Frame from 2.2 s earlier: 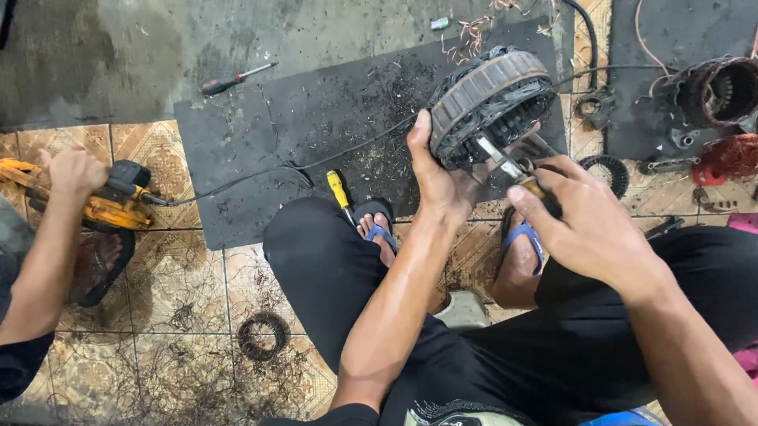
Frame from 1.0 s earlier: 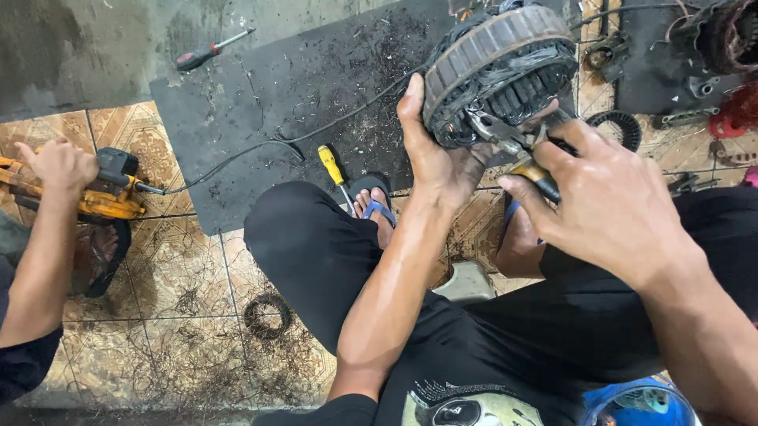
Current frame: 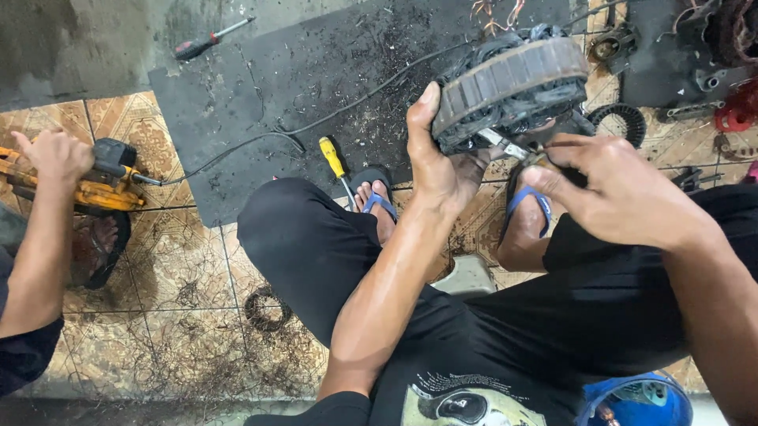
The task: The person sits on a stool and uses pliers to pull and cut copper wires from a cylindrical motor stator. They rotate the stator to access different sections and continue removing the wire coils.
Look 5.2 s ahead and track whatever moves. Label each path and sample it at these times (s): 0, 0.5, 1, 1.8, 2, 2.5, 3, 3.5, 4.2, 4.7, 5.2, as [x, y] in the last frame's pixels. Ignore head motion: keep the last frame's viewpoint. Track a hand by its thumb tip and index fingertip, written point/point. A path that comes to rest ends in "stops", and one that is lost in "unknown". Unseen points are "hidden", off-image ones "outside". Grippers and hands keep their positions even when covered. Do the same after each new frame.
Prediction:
ring-shaped motor stator with blackened windings: [509, 92] [515, 98] [506, 69] [447, 58] [462, 50] [476, 71] [479, 78] [492, 80] [473, 76] [562, 119] [577, 167]
pliers with yellow and black handles: [533, 159] [537, 168] [528, 148] [524, 148] [521, 136] [538, 146] [511, 154] [523, 157] [685, 163] [717, 73] [665, 98]
left hand: [426, 92]/[477, 87] [434, 95]/[471, 101] [420, 76]/[470, 70] [366, 81]/[436, 46] [384, 71]/[443, 46] [397, 88]/[482, 50] [393, 99]/[454, 69] [402, 98]/[464, 75] [378, 107]/[469, 45] [457, 99]/[560, 85] [528, 169]/[497, 128]
right hand: [524, 176]/[536, 172] [537, 158]/[559, 199] [519, 170]/[530, 170] [556, 139]/[551, 183] [554, 137]/[544, 182] [539, 165]/[548, 186] [496, 186]/[527, 168] [524, 151]/[532, 194] [654, 209]/[651, 195] [624, 149]/[668, 79] [596, 164]/[650, 129]

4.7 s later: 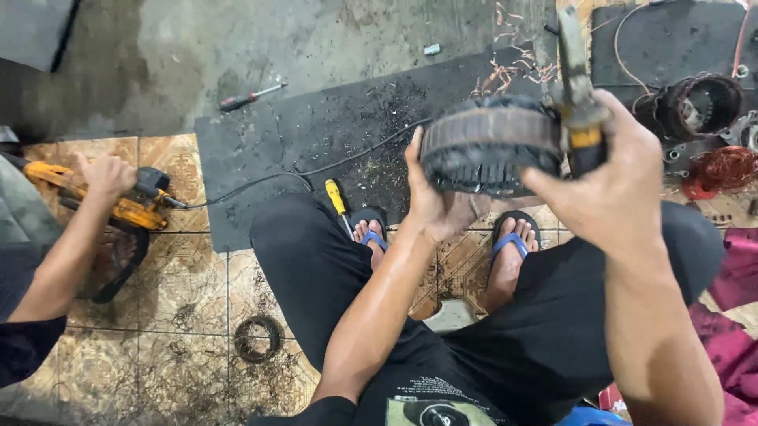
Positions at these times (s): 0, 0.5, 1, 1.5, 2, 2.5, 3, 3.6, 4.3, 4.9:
ring-shaped motor stator with blackened windings: [490, 147] [497, 178] [497, 155] [426, 91] [422, 103] [382, 79] [390, 90] [414, 99] [425, 99] [401, 80]
pliers with yellow and black handles: [580, 112] [547, 127] [655, 134] [485, 183] [450, 170] [454, 180] [453, 188] [456, 177] [451, 175] [435, 178]
left hand: [417, 131]/[494, 126] [436, 156]/[450, 157] [449, 140]/[475, 132] [368, 98]/[408, 73] [349, 99]/[404, 93] [310, 78]/[377, 58] [319, 100]/[373, 76] [346, 113]/[393, 90] [352, 110]/[401, 87] [343, 68]/[391, 61]
right hand: [529, 166]/[554, 117] [511, 176]/[543, 150] [681, 167]/[610, 132] [513, 161]/[448, 194] [451, 154]/[453, 183] [464, 177]/[456, 202] [475, 162]/[457, 181] [482, 149]/[471, 175] [475, 143]/[472, 195] [458, 161]/[454, 200]

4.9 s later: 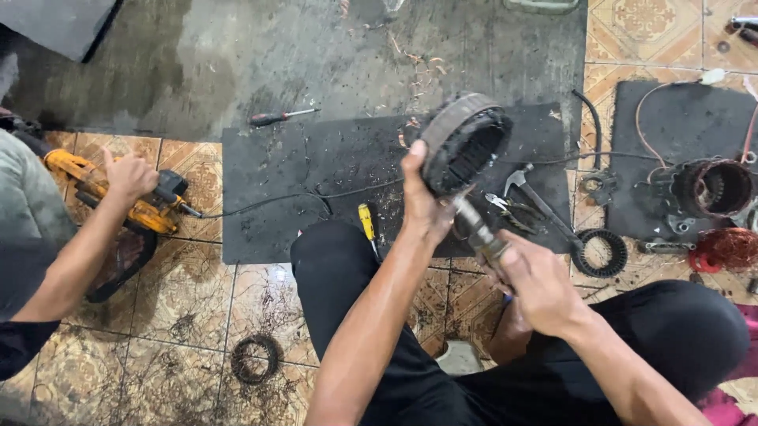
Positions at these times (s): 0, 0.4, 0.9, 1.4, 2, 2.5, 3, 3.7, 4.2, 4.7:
ring-shaped motor stator with blackened windings: [464, 146] [501, 156] [459, 156] [485, 163] [466, 135] [471, 163] [520, 216] [521, 254] [451, 181] [469, 185]
pliers with yellow and black handles: [488, 244] [539, 207] [514, 225] [507, 224] [515, 229] [656, 188] [608, 199] [573, 226] [531, 245] [521, 228]
left hand: [415, 130]/[453, 123] [437, 153]/[486, 146] [410, 153]/[451, 146] [426, 150]/[472, 150] [390, 135]/[446, 129] [411, 165]/[481, 142] [459, 193]/[537, 212] [493, 228]/[510, 238] [414, 178]/[436, 166] [442, 185]/[455, 175]
right hand: [516, 232]/[504, 267] [578, 187]/[558, 230] [515, 234]/[519, 251] [513, 221]/[507, 254] [539, 223]/[533, 266] [609, 210]/[616, 204] [549, 236]/[578, 219] [534, 281]/[561, 238] [544, 256]/[533, 269] [526, 233]/[527, 256]

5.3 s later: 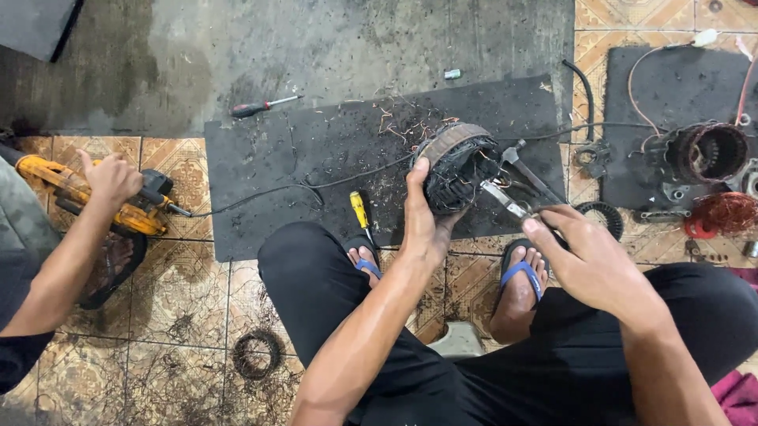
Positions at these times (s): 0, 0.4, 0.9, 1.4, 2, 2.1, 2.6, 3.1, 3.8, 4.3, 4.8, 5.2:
ring-shaped motor stator with blackened windings: [457, 168] [458, 167] [467, 175] [487, 180] [474, 169] [474, 170] [469, 172] [480, 176] [467, 163] [465, 160] [490, 167] [448, 148]
pliers with yellow and black handles: [523, 214] [520, 215] [502, 214] [504, 201] [500, 216] [495, 217] [503, 219] [508, 217] [491, 222] [490, 214] [499, 195] [518, 193]
left hand: [421, 165]/[436, 161] [428, 168]/[438, 159] [441, 166]/[453, 165] [463, 172]/[463, 168] [449, 161]/[448, 150] [448, 163]/[441, 149] [421, 169]/[447, 161] [425, 152]/[459, 150] [425, 164]/[445, 151] [406, 157]/[442, 154] [449, 155]/[466, 142] [393, 158]/[443, 138]
right hand: [525, 223]/[530, 225] [517, 221]/[528, 239] [502, 214]/[505, 232] [487, 194]/[496, 215] [488, 234]/[507, 224] [483, 235]/[500, 228] [507, 218]/[519, 248] [519, 192]/[518, 227] [484, 237]/[494, 230] [500, 200]/[499, 231] [516, 175]/[511, 203] [543, 183]/[536, 224]

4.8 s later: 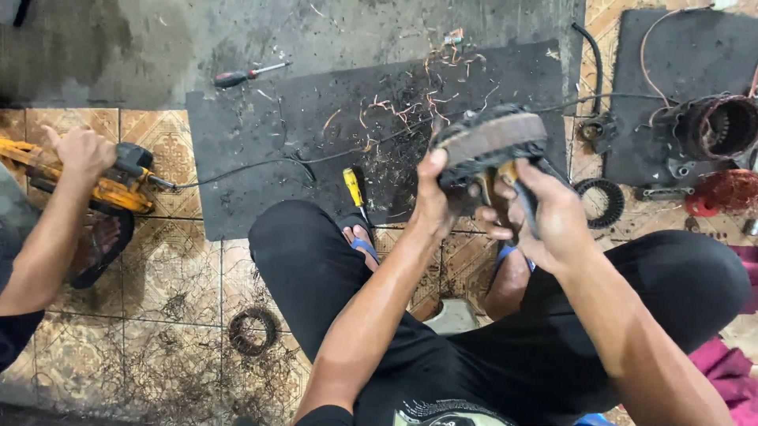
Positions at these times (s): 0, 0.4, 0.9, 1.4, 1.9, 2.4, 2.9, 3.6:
ring-shaped motor stator with blackened windings: [489, 147] [444, 124] [439, 128] [454, 133] [457, 122] [457, 140] [466, 146] [463, 145]
pliers with yellow and black handles: [497, 178] [518, 176] [491, 200] [481, 197] [493, 202] [517, 194] [508, 208] [509, 197]
left hand: [444, 134]/[464, 118] [384, 135]/[438, 113] [383, 130]/[425, 118] [396, 132]/[435, 126] [391, 132]/[429, 122] [397, 148]/[431, 124] [416, 156]/[417, 120] [410, 152]/[437, 133]
right hand: [516, 156]/[510, 187] [546, 166]/[536, 210] [490, 209]/[488, 222] [490, 204]/[481, 212] [507, 186]/[509, 223] [534, 197]/[516, 198] [516, 215]/[508, 237] [517, 216]/[507, 211]

